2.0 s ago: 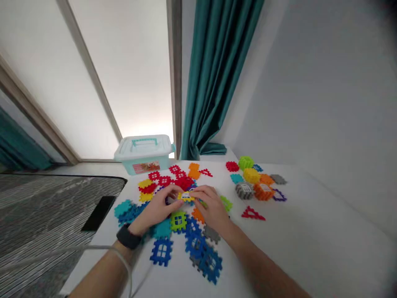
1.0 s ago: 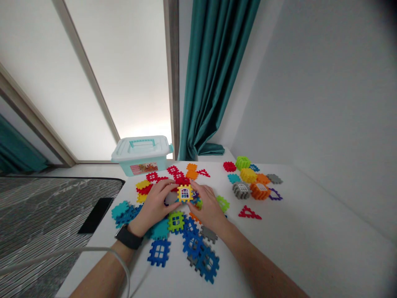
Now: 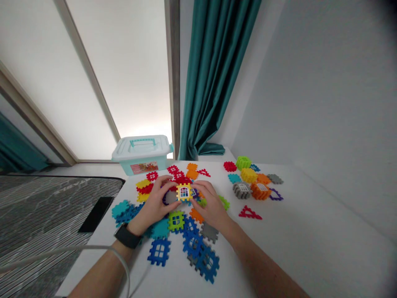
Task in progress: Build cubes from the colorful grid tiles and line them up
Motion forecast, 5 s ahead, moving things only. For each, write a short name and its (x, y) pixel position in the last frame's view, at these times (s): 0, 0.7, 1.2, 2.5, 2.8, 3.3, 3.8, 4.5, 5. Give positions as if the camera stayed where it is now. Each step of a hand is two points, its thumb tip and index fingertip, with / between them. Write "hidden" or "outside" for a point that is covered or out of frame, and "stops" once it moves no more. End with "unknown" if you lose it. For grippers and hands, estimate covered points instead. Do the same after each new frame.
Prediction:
yellow tile with white window: (184, 192) (187, 199) (187, 201) (186, 196) (195, 196) (238, 206) (283, 217) (290, 196) (289, 195)
left hand: (178, 200)/(179, 187) (177, 194)/(178, 198) (180, 198)/(180, 200) (185, 207)/(180, 193) (193, 206)/(188, 193) (229, 209)/(225, 204) (261, 230)/(267, 225) (253, 226)/(264, 223) (253, 226)/(266, 222)
right hand: (193, 198)/(189, 187) (192, 193)/(190, 196) (192, 193)/(191, 197) (189, 204)/(186, 195) (198, 204)/(195, 196) (242, 215)/(240, 205) (288, 225)/(283, 218) (295, 202)/(290, 197) (293, 200)/(287, 197)

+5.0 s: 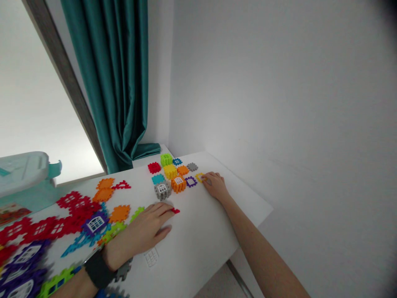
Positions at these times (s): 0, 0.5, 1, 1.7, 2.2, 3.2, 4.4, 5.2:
lime green grid tile: (57, 283) (57, 283) (57, 283) (57, 283) (79, 264) (111, 236) (111, 229) (107, 227)
left hand: (169, 228)/(179, 216) (169, 228)/(179, 216) (168, 228)/(179, 215) (170, 226)/(178, 216) (150, 231)/(155, 223) (102, 247)/(103, 235) (104, 244)/(100, 232) (106, 241)/(102, 219)
right hand: (204, 181)/(201, 179) (204, 181)/(201, 178) (204, 181)/(201, 178) (198, 198)/(191, 191) (170, 217)/(162, 217) (120, 224)/(116, 227) (127, 219)/(120, 217) (120, 225)/(114, 215)

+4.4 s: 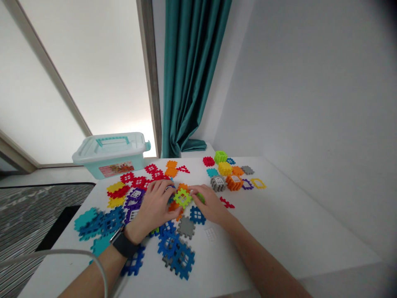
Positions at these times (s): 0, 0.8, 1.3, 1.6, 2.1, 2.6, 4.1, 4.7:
lime green grid tile: (201, 198) (201, 198) (201, 198) (201, 198) (201, 198) (199, 200) (196, 198) (193, 192)
left hand: (177, 206)/(176, 197) (179, 205)/(178, 188) (177, 203)/(177, 187) (176, 203)/(177, 188) (182, 210)/(182, 193) (177, 204)/(177, 191) (177, 204)/(176, 191) (175, 203)/(173, 190)
right hand: (193, 195)/(187, 192) (190, 198)/(185, 188) (190, 197)/(187, 189) (192, 197)/(189, 190) (192, 197)/(187, 195) (208, 204)/(194, 194) (201, 205)/(196, 200) (200, 201)/(191, 194)

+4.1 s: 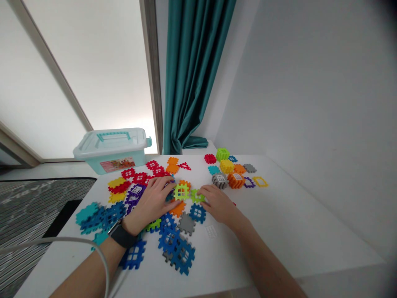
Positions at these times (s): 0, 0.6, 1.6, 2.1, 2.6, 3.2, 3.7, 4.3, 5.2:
right hand: (202, 203)/(197, 197) (201, 198)/(193, 191) (202, 197)/(193, 191) (202, 197)/(196, 194) (201, 197)/(194, 195) (201, 198)/(194, 193) (201, 198)/(194, 193) (201, 200)/(196, 197) (191, 202)/(187, 194)

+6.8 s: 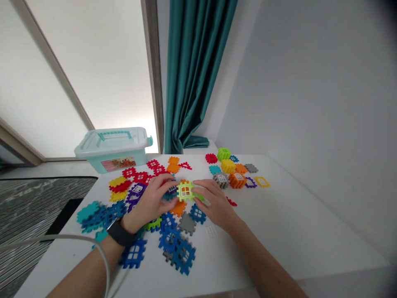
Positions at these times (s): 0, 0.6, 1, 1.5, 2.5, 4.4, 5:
lime green grid tile: (185, 191) (187, 197) (188, 195) (183, 192) (218, 179) (225, 150) (226, 150)
left hand: (175, 196)/(179, 186) (177, 190)/(178, 202) (179, 195)/(180, 198) (177, 200)/(176, 187) (204, 186)/(204, 178) (202, 187)/(205, 185) (203, 187)/(205, 185)
right hand: (196, 197)/(190, 193) (194, 192)/(190, 198) (196, 196)/(190, 196) (190, 203)/(187, 192) (220, 188)/(218, 180) (225, 150)/(224, 145) (226, 148)/(226, 143)

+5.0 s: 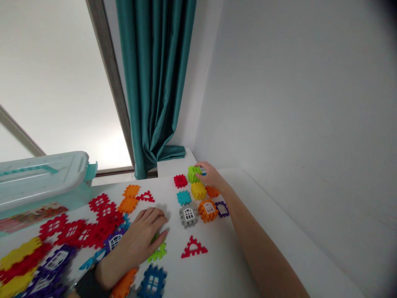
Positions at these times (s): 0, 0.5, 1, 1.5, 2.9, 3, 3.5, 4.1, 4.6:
purple tile with white window: (57, 260) (57, 260) (57, 260) (57, 260) (57, 260) (65, 268) (77, 269) (80, 275) (83, 280)
left hand: (164, 231)/(168, 226) (164, 230)/(166, 226) (148, 215)/(150, 212) (77, 246)/(87, 235) (36, 291)/(67, 271) (34, 296)/(74, 263) (60, 270)/(72, 258) (62, 285)/(78, 258) (66, 287)/(74, 275)
right hand: (194, 170)/(195, 163) (185, 183)/(180, 179) (166, 207)/(160, 202) (123, 249)/(118, 246) (102, 278)/(92, 280) (103, 278)/(92, 280) (103, 277)/(91, 277) (91, 285)/(82, 267) (98, 276)/(95, 253)

